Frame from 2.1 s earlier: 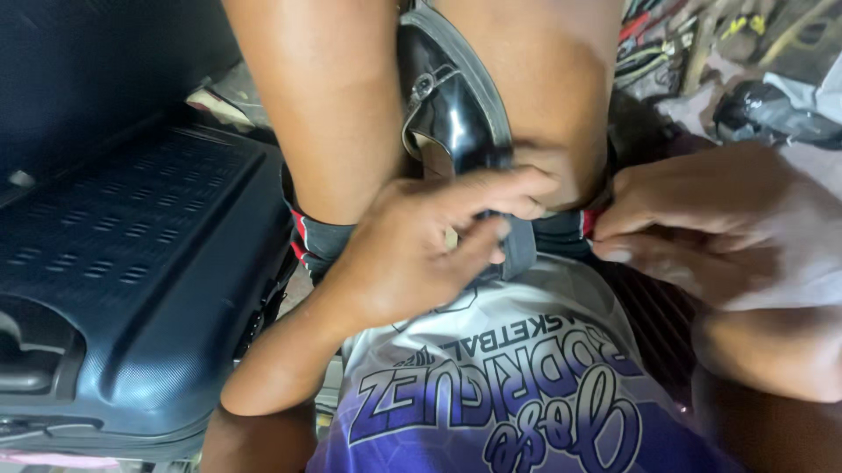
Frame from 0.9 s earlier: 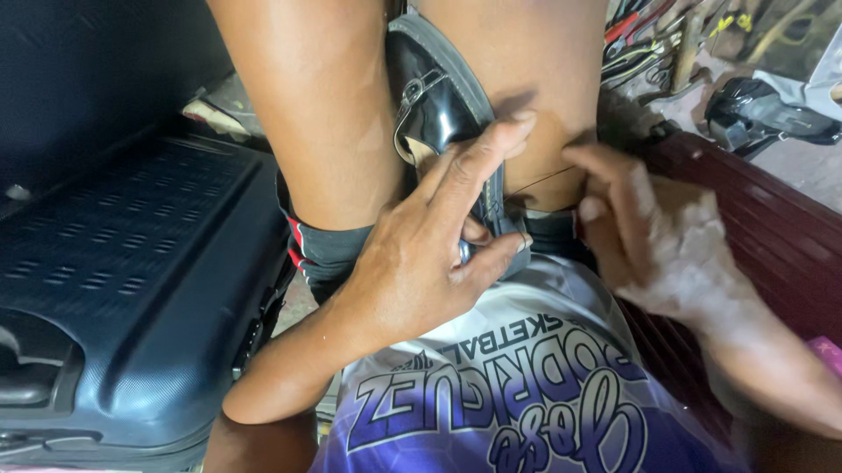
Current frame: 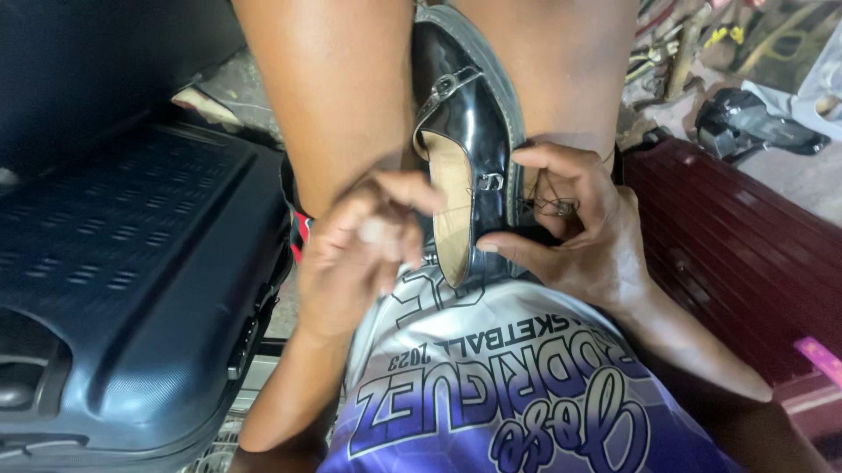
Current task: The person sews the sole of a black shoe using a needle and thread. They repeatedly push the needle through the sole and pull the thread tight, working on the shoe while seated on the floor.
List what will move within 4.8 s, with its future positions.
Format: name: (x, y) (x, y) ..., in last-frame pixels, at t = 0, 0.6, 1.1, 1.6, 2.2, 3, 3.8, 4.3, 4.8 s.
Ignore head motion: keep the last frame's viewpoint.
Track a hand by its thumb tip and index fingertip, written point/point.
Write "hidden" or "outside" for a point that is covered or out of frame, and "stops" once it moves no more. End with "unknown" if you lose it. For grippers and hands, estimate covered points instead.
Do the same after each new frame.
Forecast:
black buckled shoe: (474, 151) (469, 158) (483, 154) (483, 144) (492, 147) (491, 142) (488, 145) (484, 147) (480, 145)
stitching awl needle: (558, 208) (549, 210) (588, 236) (554, 206) (550, 203) (545, 199) (543, 195) (535, 195) (522, 188)
black thread: (454, 210) (366, 202) (347, 196) (467, 197) (356, 177) (356, 185) stops
left hand: (432, 215)/(424, 219) (275, 209)/(252, 245) (473, 211)/(457, 204) (436, 207)/(408, 228) (481, 219)/(457, 210) (490, 212)/(485, 183) (486, 217)/(485, 179) (482, 218)/(483, 170) (474, 216)/(465, 176)
right hand: (484, 239)/(527, 153) (480, 235)/(519, 156) (536, 266)/(561, 155) (503, 259)/(543, 184) (593, 192)/(583, 221) (593, 200)/(562, 184) (589, 212)/(543, 179) (586, 214)/(548, 183) (543, 188)/(538, 190)

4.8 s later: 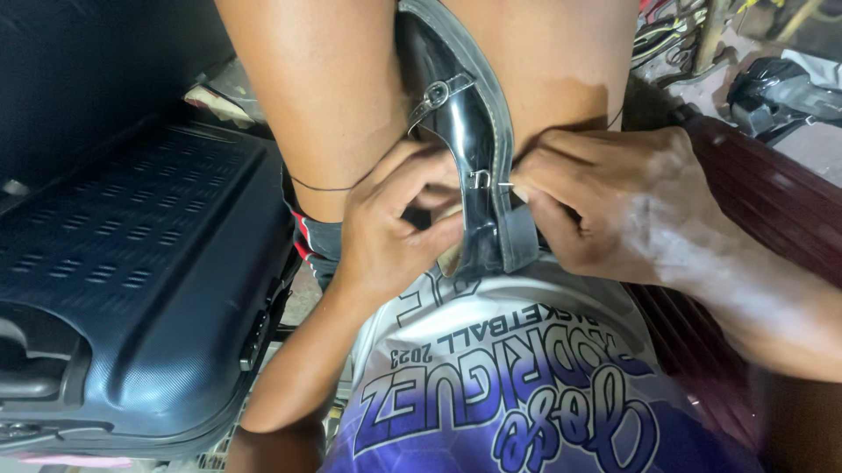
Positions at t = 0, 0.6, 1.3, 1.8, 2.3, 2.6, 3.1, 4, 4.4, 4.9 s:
black buckled shoe: (470, 142) (471, 150) (469, 148) (476, 146) (479, 151) (476, 145) (489, 140) stops
stitching awl needle: (513, 185) (528, 195) (520, 199) (525, 197) (543, 185) (552, 193) (566, 206) (589, 214) (655, 201) hidden
black thread: (335, 189) (361, 203) (331, 205) (331, 197) (331, 202) (559, 184) (545, 204) (550, 203) (574, 212) (572, 164)
left hand: (465, 215)/(454, 175) (405, 225)/(392, 204) (439, 202)/(451, 184) (461, 210)/(469, 186) (464, 215)/(477, 194) (446, 207)/(444, 177) (534, 211)/(539, 191) (510, 214)/(527, 171) (536, 231)/(580, 150) (539, 246)/(570, 110)
right hand: (535, 185)/(530, 188) (551, 190)/(540, 188) (542, 212)/(524, 191) (553, 195)/(561, 187) (541, 207)/(604, 210) (597, 172)/(668, 194) (554, 232)/(616, 218) (540, 243)/(567, 158) (596, 216)/(595, 210) (694, 99)/(701, 104)

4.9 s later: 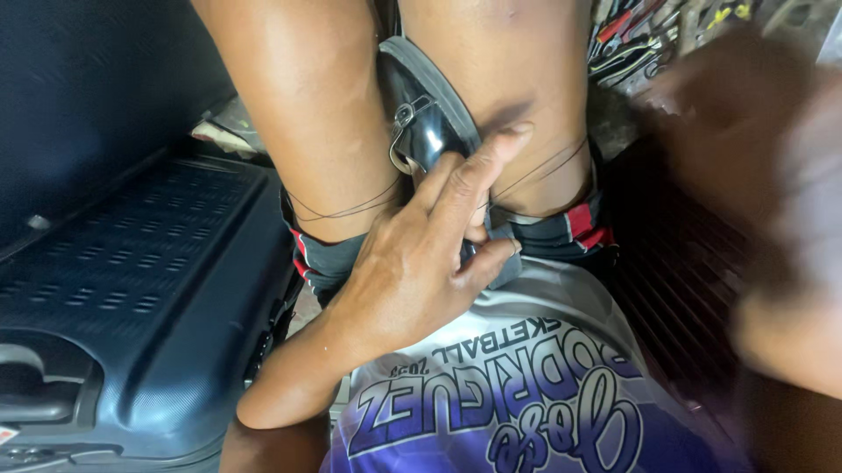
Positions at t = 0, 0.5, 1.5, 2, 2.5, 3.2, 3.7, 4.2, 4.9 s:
stitching awl needle: hidden hidden (516, 207) (523, 205) (529, 202) (593, 161) (659, 118) (497, 195) (495, 194)
black thread: (537, 171) (536, 144) (367, 211) (324, 213) (429, 203) (322, 202) (509, 163) (314, 210) (314, 210)
left hand: (506, 249)/(513, 121) (510, 239)/(493, 104) (301, 219)/(275, 272) (435, 227)/(425, 208) (403, 211)/(378, 245) (449, 215)/(426, 210) (434, 218)/(418, 200) (458, 213)/(446, 198) (433, 223)/(444, 170)
right hand: (643, 104)/(651, 108) (621, 183)/(605, 156) (450, 235)/(477, 155) (499, 261)/(525, 139) (478, 252)/(503, 192) (517, 191)/(527, 221) (634, 143)/(595, 155) (542, 198)/(513, 183) (545, 212)/(505, 187)

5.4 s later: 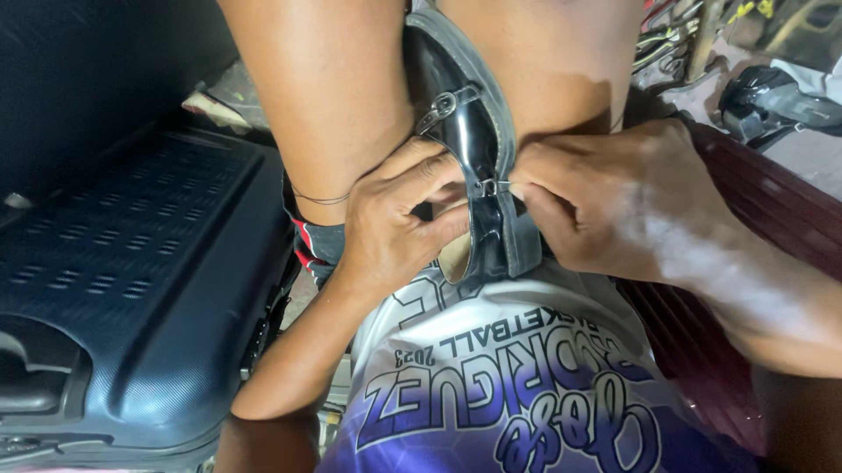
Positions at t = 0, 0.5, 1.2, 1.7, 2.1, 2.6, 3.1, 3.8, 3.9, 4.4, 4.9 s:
black buckled shoe: (476, 150) (481, 156) (481, 156) (471, 160) (469, 156) (473, 160) (487, 159) (488, 159) (490, 162) (476, 165) (482, 164)
stitching awl needle: (510, 183) (538, 191) (549, 185) (518, 197) (514, 194) (549, 190) (584, 187) (663, 217) (664, 211) hidden hidden
black thread: (329, 200) (365, 208) (422, 235) (330, 212) (329, 208) (562, 171) (571, 194) (574, 222) (564, 218) (560, 145) (565, 149)
left hand: (479, 210)/(473, 167) (256, 208)/(260, 222) (388, 211)/(410, 223) (462, 210)/(466, 187) (461, 213)/(458, 192) (449, 207)/(442, 183) (552, 214)/(564, 188) (511, 212)/(550, 143) (535, 219)/(576, 131) (526, 240)/(537, 110) (537, 233)/(537, 93)
right hand: (535, 178)/(545, 193) (554, 191)/(543, 188) (566, 185)/(556, 181) (536, 200)/(529, 190) (534, 198)/(566, 175) (605, 160)/(666, 183) (572, 216)/(626, 206) (606, 235)/(603, 226) (599, 225)/(599, 220) (689, 102)/(687, 98) (607, 180)/(597, 149)

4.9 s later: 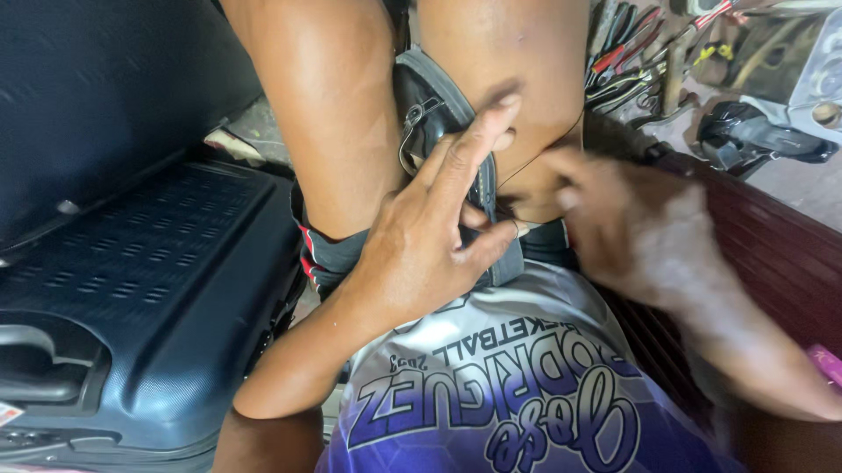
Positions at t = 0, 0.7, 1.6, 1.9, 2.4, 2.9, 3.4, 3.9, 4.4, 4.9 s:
stitching awl needle: hidden (522, 204) (549, 213) (532, 202) (523, 196) (514, 190) (504, 184) (499, 187) (496, 182) (539, 183)
black thread: (537, 158) (509, 193) (506, 186) (423, 198) (550, 121) (555, 130) (560, 140) (560, 140) (462, 184) (377, 222)
left hand: (510, 229)/(498, 97) (438, 213)/(408, 238) (444, 211)/(411, 229) (399, 206)/(378, 238) (452, 209)/(422, 212) (440, 210)/(412, 217) (465, 220)/(451, 189) (449, 219)/(450, 168) (464, 216)/(463, 179) (289, 229)/(302, 237)
right hand: (576, 186)/(566, 157) (459, 236)/(490, 150) (500, 264)/(526, 146) (491, 241)/(521, 188) (502, 199)/(509, 218) (569, 156)/(553, 177) (552, 197)/(520, 176) (546, 199)/(513, 177) (510, 176)/(519, 192) (523, 183)/(520, 182)

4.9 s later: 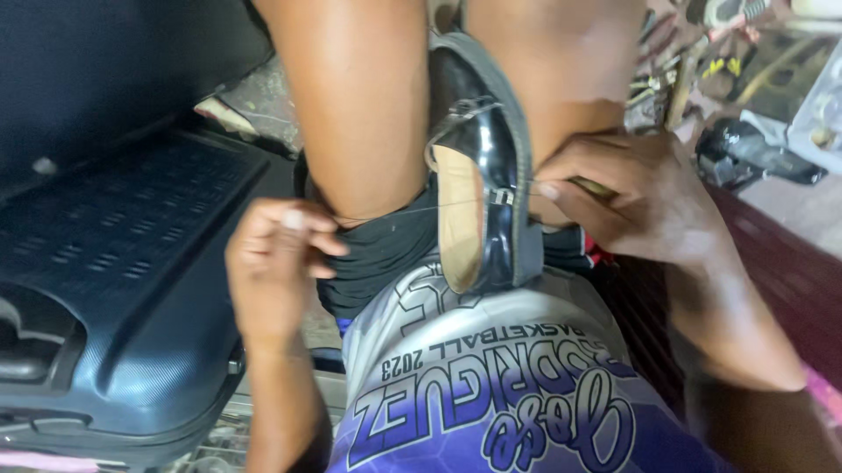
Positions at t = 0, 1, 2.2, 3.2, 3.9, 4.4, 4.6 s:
black buckled shoe: (484, 163) (484, 163) (483, 160) (499, 158) (494, 153) stops
stitching awl needle: (568, 184) (536, 190) hidden (594, 217) (574, 219) (560, 220) (554, 221)
black thread: (401, 212) (441, 211) (554, 176) (552, 220) (571, 169) (571, 164) (618, 146)
left hand: (303, 210)/(316, 219) (432, 187)/(449, 192) (473, 204)/(479, 190) (522, 204)/(548, 141) (556, 246)/(577, 118) (560, 241)/(573, 114) (537, 218)/(559, 151)
right hand: (552, 182)/(548, 182) (552, 190)/(539, 184) (559, 181)/(643, 163) (554, 225)/(563, 195) (669, 126)/(671, 121) (653, 182)/(641, 159) (583, 208)/(577, 181)

